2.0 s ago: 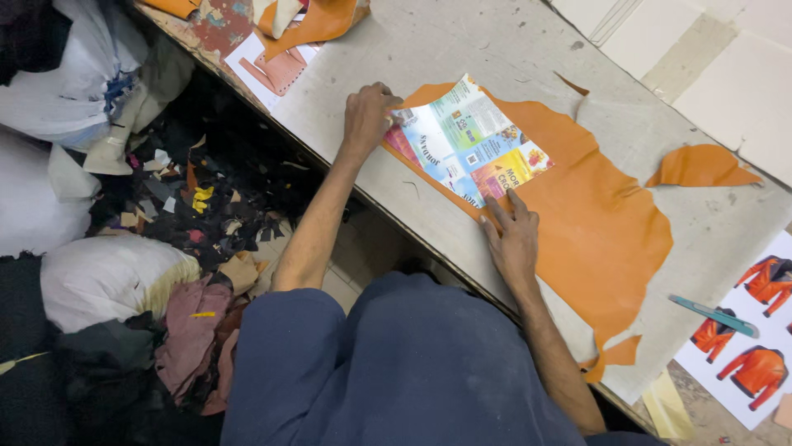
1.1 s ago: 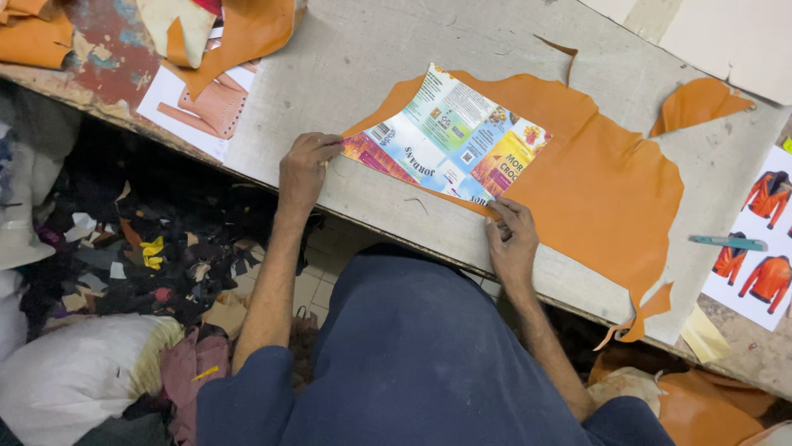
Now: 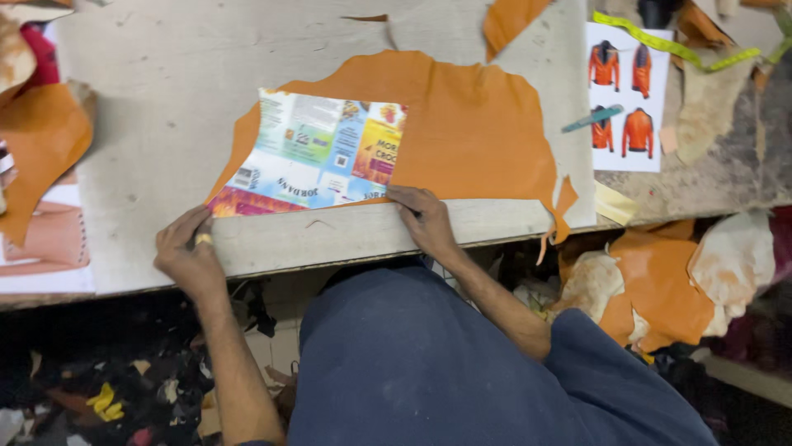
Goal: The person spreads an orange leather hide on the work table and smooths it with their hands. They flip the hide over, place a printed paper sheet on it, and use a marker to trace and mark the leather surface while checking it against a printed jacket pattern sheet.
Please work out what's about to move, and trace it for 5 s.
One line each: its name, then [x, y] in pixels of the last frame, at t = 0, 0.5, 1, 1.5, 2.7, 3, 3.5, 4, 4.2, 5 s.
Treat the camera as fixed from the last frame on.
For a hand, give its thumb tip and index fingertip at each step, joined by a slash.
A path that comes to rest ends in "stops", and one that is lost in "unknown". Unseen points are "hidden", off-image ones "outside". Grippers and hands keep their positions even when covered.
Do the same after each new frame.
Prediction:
colorful printed cereal-box template: [316, 152] [316, 157] [309, 155] [314, 159] [303, 150] [301, 160] [306, 152] stops
long beige cardboard template: hidden hidden hidden hidden hidden [440, 112] [444, 165] [458, 147] [462, 149] [468, 159]
left hand: [210, 222]/[206, 209] [204, 230]/[208, 215] [213, 232]/[202, 210] [329, 142]/[267, 116] [335, 123]/[265, 105] [331, 129]/[317, 110] [330, 130]/[332, 117] [357, 142]/[355, 116] [373, 151]/[388, 129] [396, 167]/[400, 140]
right hand: [399, 206]/[390, 193] [399, 222]/[392, 206] [447, 241]/[435, 231] [490, 212]/[481, 200] outside [557, 106]/[550, 102] [554, 142]/[537, 121] [532, 152]/[537, 124] [532, 153]/[537, 126] [538, 151]/[545, 124]

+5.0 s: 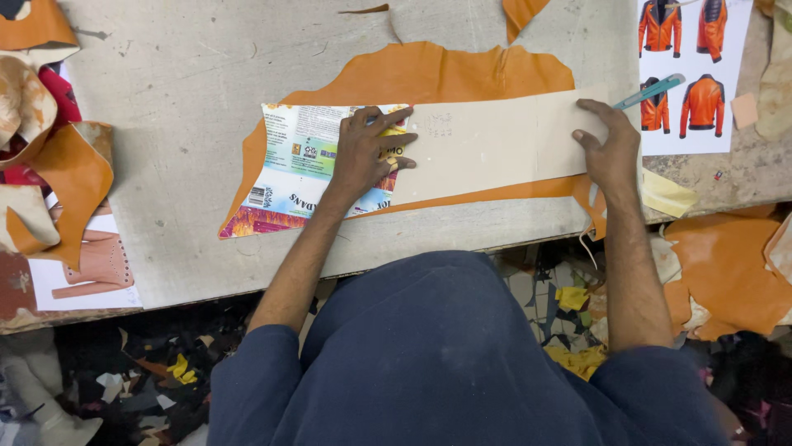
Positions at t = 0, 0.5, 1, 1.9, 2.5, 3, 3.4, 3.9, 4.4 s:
long beige cardboard template: [493, 149] [497, 144] [498, 149] [500, 142] [501, 127] [501, 127] [479, 121] [480, 118] [474, 121]
teal utility knife: [650, 92] [650, 92] [650, 92] [650, 92] [657, 72] [569, 64] [555, 156] [562, 154] [497, 122]
left hand: [412, 168]/[415, 138] [413, 170]/[418, 132] [415, 170]/[418, 132] [414, 163]/[416, 131] [410, 125]/[404, 124] [405, 118]/[342, 105] [404, 118]/[337, 101] stops
right hand: [575, 136]/[583, 104] [575, 132]/[584, 96] [590, 152]/[603, 127] [618, 137]/[605, 117] [651, 74]/[654, 63] [570, 72]/[560, 53] [555, 165]/[534, 137] [557, 157]/[536, 133] [500, 124]/[486, 112]

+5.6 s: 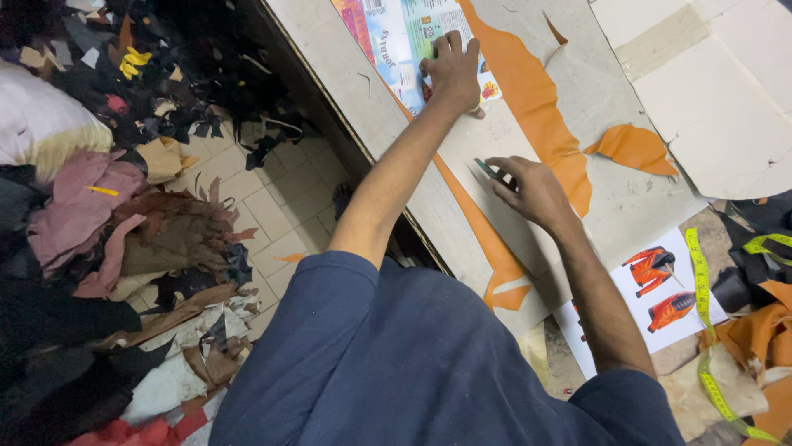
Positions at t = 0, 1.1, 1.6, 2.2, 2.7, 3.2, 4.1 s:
teal utility knife: [493, 172] [392, 76] [404, 92] [452, 150] [487, 206] [548, 295] [490, 27]
left hand: [479, 118]/[470, 44] [471, 88]/[479, 45] [460, 82]/[466, 50] [461, 114]/[468, 81] [467, 135]/[469, 96] [470, 139]/[468, 87] [478, 127]/[463, 39]
right hand: [492, 183]/[487, 161] [397, 88]/[386, 69] [403, 99]/[394, 84] [449, 136]/[444, 135] [492, 214]/[480, 199] [560, 306]/[541, 287] [483, 37]/[487, 15]

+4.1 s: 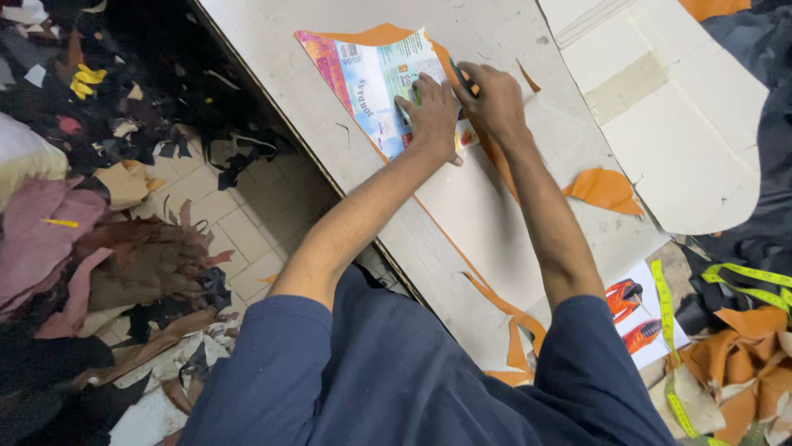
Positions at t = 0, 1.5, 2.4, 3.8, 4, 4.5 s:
teal utility knife: [465, 78] [514, 197] hidden [405, 65] [432, 62] outside
wide orange leather offcut: hidden [492, 129] [513, 138] [569, 179] stops
left hand: [456, 166]/[438, 82] [450, 164]/[430, 76] [455, 164]/[434, 79] [356, 128]/[346, 86] stops
right hand: [458, 86]/[461, 66] [511, 203]/[507, 184] [574, 201]/[568, 200] [370, 80]/[359, 60] [399, 85]/[386, 70] [468, 35]/[453, 35]

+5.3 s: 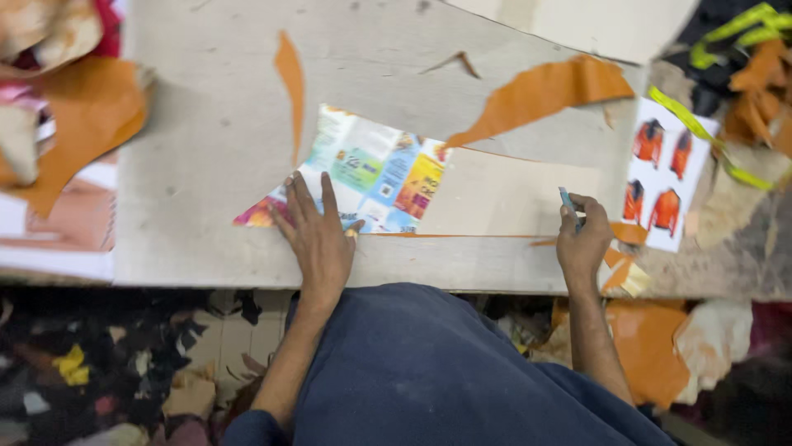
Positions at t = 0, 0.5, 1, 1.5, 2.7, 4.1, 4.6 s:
colorful printed cereal-box template: [359, 176] [359, 176] [359, 176] [359, 176] [359, 176] [356, 210] [379, 228]
long beige cardboard template: [507, 196] [502, 201] [487, 202] [491, 199] [477, 200] [385, 195] [390, 222]
teal utility knife: [568, 204] [568, 248] [679, 231] [590, 243] [553, 278] [634, 215] [634, 215]
forked orange leather strip: [621, 242] [614, 237] [661, 256] [682, 251] stops
left hand: [368, 224]/[331, 176] [529, 244]/[559, 189] [500, 238]/[529, 185] [500, 238]/[530, 188] [525, 215]/[556, 172] [370, 200]/[373, 138] [377, 235]/[369, 166]
right hand: [564, 208]/[569, 195] [565, 247]/[588, 228] [672, 239]/[692, 227] [593, 255]/[596, 239] [552, 282]/[552, 267] [522, 239]/[541, 200] [528, 227]/[541, 194]

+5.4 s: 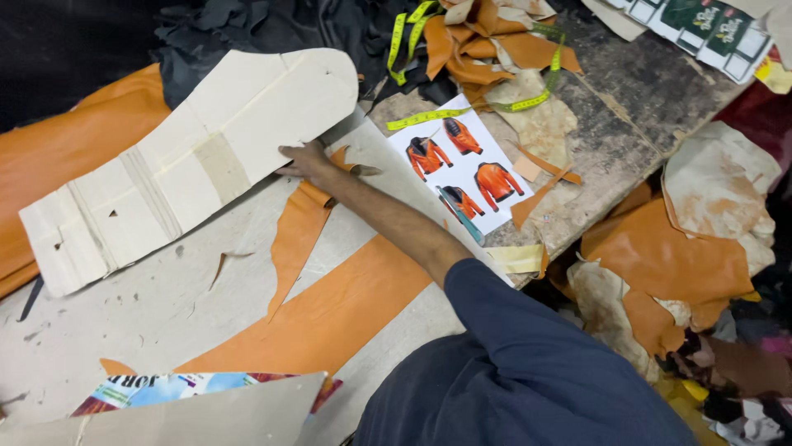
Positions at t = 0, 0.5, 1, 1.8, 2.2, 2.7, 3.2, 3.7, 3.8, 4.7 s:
colorful printed cereal-box template: hidden hidden [397, 238] [575, 155] [594, 141] [613, 143] [595, 74] [595, 74] [595, 74] hidden
long beige cardboard template: hidden hidden [351, 272] [520, 125] [544, 111] [570, 129] [600, 48] [600, 48] [600, 48] hidden
large cardboard sleeve pattern: [204, 167] [439, 53] outside [769, 71] [761, 49] [750, 20] [750, 20] hidden hidden hidden
leather hide with pale mottled back: [720, 192] [720, 192] [720, 192] [720, 192] [720, 192] [720, 192] [720, 192] [719, 189] [749, 178] [370, 248]
right hand: [269, 138]/[273, 133] [551, 39]/[554, 40] [693, 31]/[674, 36] [687, 99]/[698, 64] unknown

